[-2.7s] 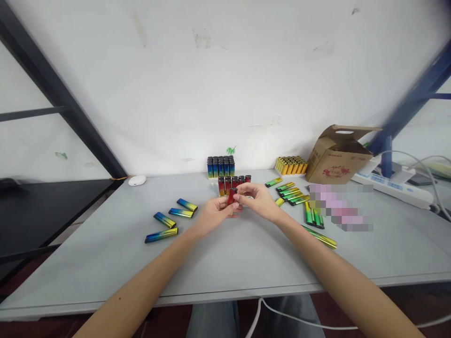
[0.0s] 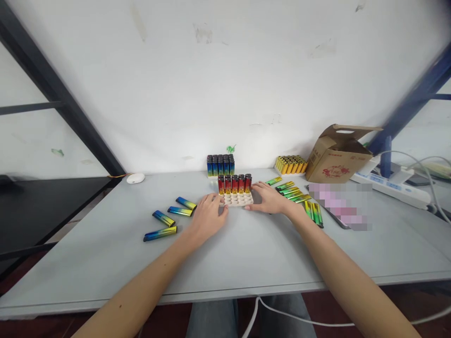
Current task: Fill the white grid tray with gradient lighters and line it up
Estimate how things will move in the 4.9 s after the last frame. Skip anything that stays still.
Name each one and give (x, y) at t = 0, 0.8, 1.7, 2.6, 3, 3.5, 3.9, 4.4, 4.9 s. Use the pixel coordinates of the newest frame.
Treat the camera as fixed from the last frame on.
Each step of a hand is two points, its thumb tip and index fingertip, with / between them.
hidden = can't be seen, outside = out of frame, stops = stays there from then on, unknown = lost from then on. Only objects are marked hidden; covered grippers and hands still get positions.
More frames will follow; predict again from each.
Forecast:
blue-yellow gradient lighter: (186, 203) (186, 203) (210, 197) (216, 184) (230, 190) (259, 179) (263, 180) stops
left hand: (225, 206)/(225, 205) (223, 204)/(218, 198) (215, 202)/(210, 197) (210, 191)/(217, 183) (230, 202)/(228, 195) (230, 204)/(231, 203) (231, 206)/(233, 206) stops
right hand: (246, 209)/(248, 192) (249, 203)/(251, 191) (245, 197)/(250, 189) (236, 193)/(228, 197) (233, 189)/(226, 195) (269, 166)/(253, 175) (268, 168)/(262, 180) (262, 174)/(264, 183) (259, 177)/(259, 185)

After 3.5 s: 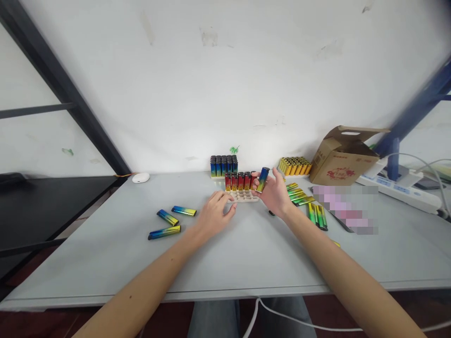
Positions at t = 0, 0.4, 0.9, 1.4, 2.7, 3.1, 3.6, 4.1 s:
blue-yellow gradient lighter: (263, 179) (266, 181) (267, 182) (264, 183) hidden (244, 184) (239, 187) (239, 187)
left hand: (233, 204)/(234, 203) (234, 206)/(236, 207) (235, 208)/(238, 209) (235, 208)/(237, 210) (239, 219)/(239, 199) (239, 220)/(241, 198) stops
right hand: (272, 167)/(257, 176) (272, 169)/(265, 181) (266, 175)/(267, 184) (262, 178)/(262, 186) unknown

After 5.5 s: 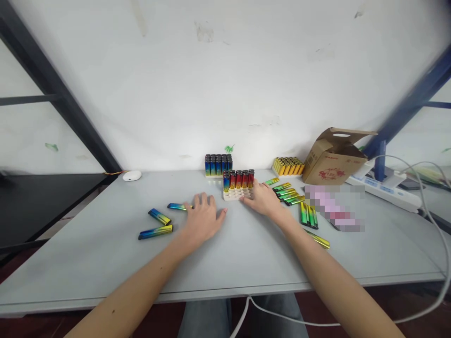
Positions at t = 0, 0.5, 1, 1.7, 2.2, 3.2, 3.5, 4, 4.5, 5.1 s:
blue-yellow gradient lighter: (179, 207) (208, 196) (208, 190) (234, 191) (247, 192) (243, 203) (244, 201) (246, 200) (247, 198) (249, 195)
left hand: (224, 208)/(214, 201) (211, 200)/(208, 192) (200, 195)/(204, 187) (235, 204)/(235, 206) (235, 203)/(236, 203) (230, 209)/(232, 210) (229, 206)/(230, 209) (235, 206)/(235, 208) (234, 206)/(232, 208) (234, 206)/(228, 212)
right hand: (242, 198)/(251, 183) (242, 197)/(251, 186) (248, 190)/(255, 182) (238, 184)/(229, 189) (246, 182)/(245, 190) (241, 191)/(219, 198) (244, 187)/(218, 193) (248, 187)/(225, 183) (249, 185)/(234, 189) (246, 177)/(240, 190)

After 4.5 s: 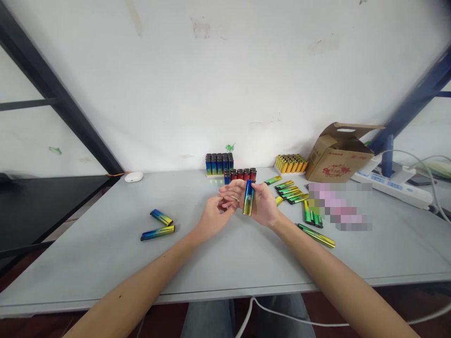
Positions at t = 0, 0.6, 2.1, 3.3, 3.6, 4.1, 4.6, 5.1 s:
blue-yellow gradient lighter: (249, 197) (250, 194) (250, 191) (244, 200) (245, 200) (255, 188) (254, 190) (252, 186)
left hand: (236, 206)/(234, 208) (236, 206)/(230, 212) (236, 208)/(233, 211) (235, 206)/(233, 209) (233, 207)/(234, 207) (230, 198)/(231, 196) (226, 195)/(226, 189) (228, 196)/(230, 201)
right hand: (250, 184)/(236, 188) (247, 176)/(242, 189) (250, 174)/(242, 186) (245, 180)/(234, 199) (246, 177)/(236, 196) (256, 168)/(242, 181) (247, 175)/(240, 180) (251, 175)/(248, 188)

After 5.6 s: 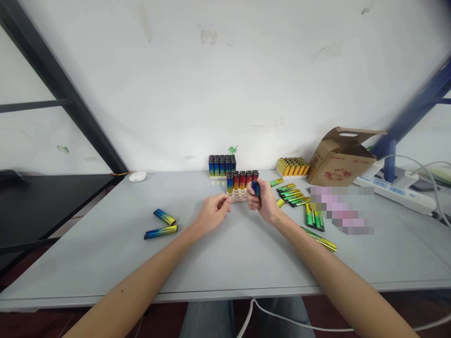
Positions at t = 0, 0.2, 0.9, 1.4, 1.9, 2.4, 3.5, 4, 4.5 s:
blue-yellow gradient lighter: (256, 192) (257, 193) (255, 193) (251, 194) (245, 184) (241, 185) (242, 183) (237, 179) (237, 179)
blue-yellow gradient lighter: (165, 217) (165, 217) (165, 217) (165, 217) (165, 217) (165, 217) (165, 217) (177, 204) (189, 200)
blue-yellow gradient lighter: (161, 232) (161, 232) (161, 232) (161, 232) (161, 232) (161, 232) (161, 232) (168, 222) (193, 201)
left hand: (230, 201)/(232, 205) (230, 201)/(233, 206) (231, 202)/(232, 207) (231, 202)/(232, 210) (231, 205)/(233, 210) (228, 208)/(227, 211) (205, 200)/(197, 199) (203, 208)/(194, 196) (218, 189)/(219, 185)
right hand: (254, 179)/(255, 193) (254, 182)/(256, 194) (253, 185)/(253, 195) (248, 189)/(246, 192) (244, 187)/(239, 181) (241, 187)/(240, 179) (243, 185)/(240, 178) (245, 187)/(239, 172) (261, 189)/(247, 171)

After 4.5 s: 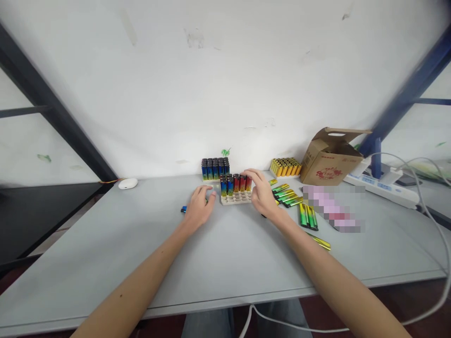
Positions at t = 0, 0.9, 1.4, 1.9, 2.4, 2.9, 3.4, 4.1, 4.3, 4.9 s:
blue-yellow gradient lighter: (183, 207) (204, 200) (204, 200) (204, 200) (205, 200) (212, 194) (228, 200) (246, 191) (247, 192) (252, 189)
left hand: (213, 193)/(213, 189) (240, 216)/(245, 212) (239, 215)/(240, 210) (238, 215)/(242, 213) (211, 202)/(203, 189) (218, 205)/(209, 179) (234, 218)/(226, 184) (221, 203)/(223, 197) (220, 202)/(224, 200) (220, 202)/(223, 204)
right hand: (256, 192)/(241, 174) (262, 175)/(228, 176) (263, 174)/(231, 176) (260, 174)/(229, 177) (268, 167)/(246, 172) (244, 182)/(235, 186) (233, 193)/(222, 199) (242, 186)/(241, 190) (243, 185)/(242, 189) (253, 178)/(252, 192)

